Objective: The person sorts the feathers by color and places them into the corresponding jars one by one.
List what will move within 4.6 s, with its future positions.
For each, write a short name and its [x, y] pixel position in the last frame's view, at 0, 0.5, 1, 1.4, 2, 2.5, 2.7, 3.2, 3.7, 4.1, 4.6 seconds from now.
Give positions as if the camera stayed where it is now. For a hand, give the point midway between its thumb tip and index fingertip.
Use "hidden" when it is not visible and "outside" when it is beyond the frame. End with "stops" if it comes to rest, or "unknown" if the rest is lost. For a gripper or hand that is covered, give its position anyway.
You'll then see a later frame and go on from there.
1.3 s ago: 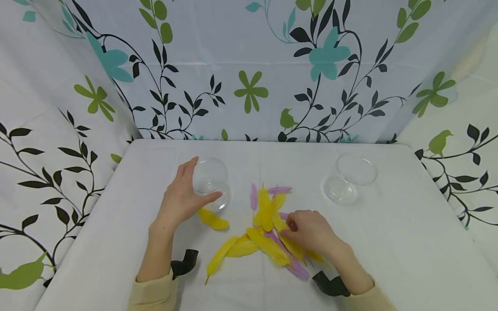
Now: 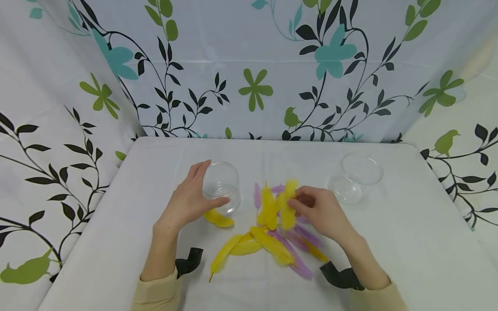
yellow feather: [288, 205] [266, 161] [230, 172] [223, 184] [214, 189] stops
yellow feather: [272, 245] [272, 245] [272, 245] [272, 245] [272, 245] [272, 245] [272, 245] [267, 244] [265, 243] [272, 221] [259, 178]
right hand: [284, 203] [261, 163] [225, 173] [218, 184] [251, 188] [275, 236] [278, 248] [275, 251] [276, 245] [282, 223] [270, 181]

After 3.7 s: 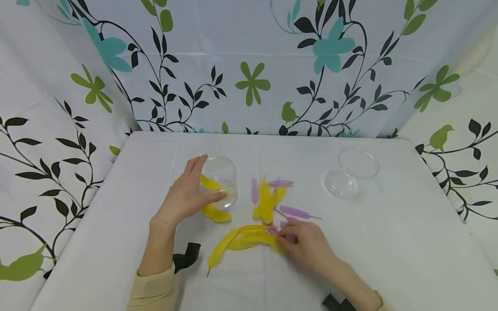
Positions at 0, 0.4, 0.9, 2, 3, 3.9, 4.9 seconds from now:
yellow feather: [262, 238] [269, 217] [257, 174] [219, 188] [225, 195] stops
yellow feather: [271, 202] [271, 202] [271, 202] [271, 202] [271, 202] [271, 202] [267, 187]
right hand: [273, 240] [280, 218] [268, 177] [213, 183] [227, 167] [283, 183] [280, 158]

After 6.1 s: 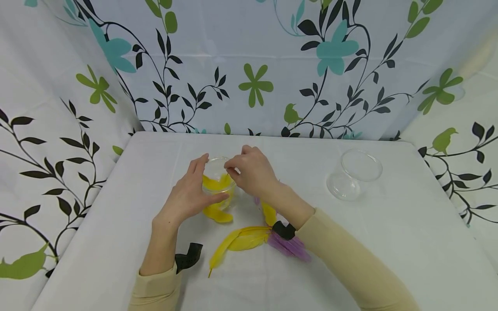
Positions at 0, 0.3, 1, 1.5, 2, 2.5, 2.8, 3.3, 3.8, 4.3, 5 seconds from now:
yellow feather: [316, 248] [316, 248] [316, 248] [316, 248] [304, 239] [299, 195] [271, 169] [226, 168] [221, 188] [225, 187] hidden
right hand: [223, 169] [223, 172] [277, 188] [316, 247] [323, 253] [315, 208] [292, 178] [240, 164] [218, 182] [229, 171] [264, 188]

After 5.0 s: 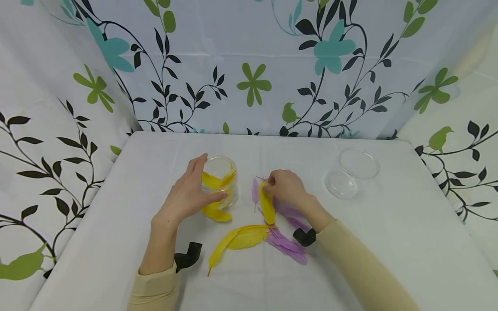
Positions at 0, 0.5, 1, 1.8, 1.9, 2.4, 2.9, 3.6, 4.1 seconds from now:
yellow feather: [266, 202] [267, 201] [269, 183] [233, 156] [225, 167] [220, 186] [222, 187] hidden hidden
right hand: [263, 187] [261, 191] [266, 170] [237, 146] [229, 154] [218, 176] [226, 173] [267, 227] [267, 217]

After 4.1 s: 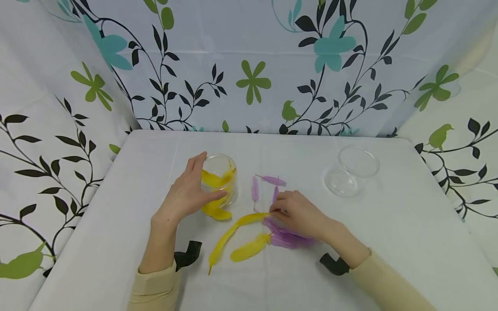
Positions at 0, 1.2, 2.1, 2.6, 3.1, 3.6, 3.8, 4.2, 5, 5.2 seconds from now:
yellow feather: [251, 219] [223, 175] [223, 180] hidden hidden hidden hidden hidden hidden hidden
yellow feather: [250, 250] [250, 250] [250, 250] [250, 250] [249, 249] [242, 221] [240, 204] [235, 178] [219, 187] [220, 187]
right hand: [267, 216] [234, 165] [234, 174] [258, 221] [252, 244] [253, 219] [253, 202] [244, 172] [217, 181] [217, 180]

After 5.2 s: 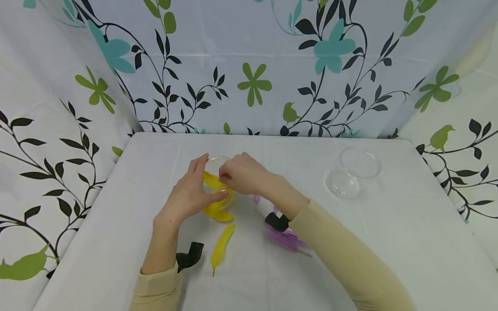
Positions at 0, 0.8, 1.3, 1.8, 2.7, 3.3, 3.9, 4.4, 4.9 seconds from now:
yellow feather: [219, 215] [219, 215] [217, 215] [220, 215] [226, 213] [235, 165] [221, 177] [220, 180] hidden
right hand: [218, 181] [230, 217] [223, 219] [229, 217] [235, 216] [249, 167] [227, 175] [236, 184] [227, 231]

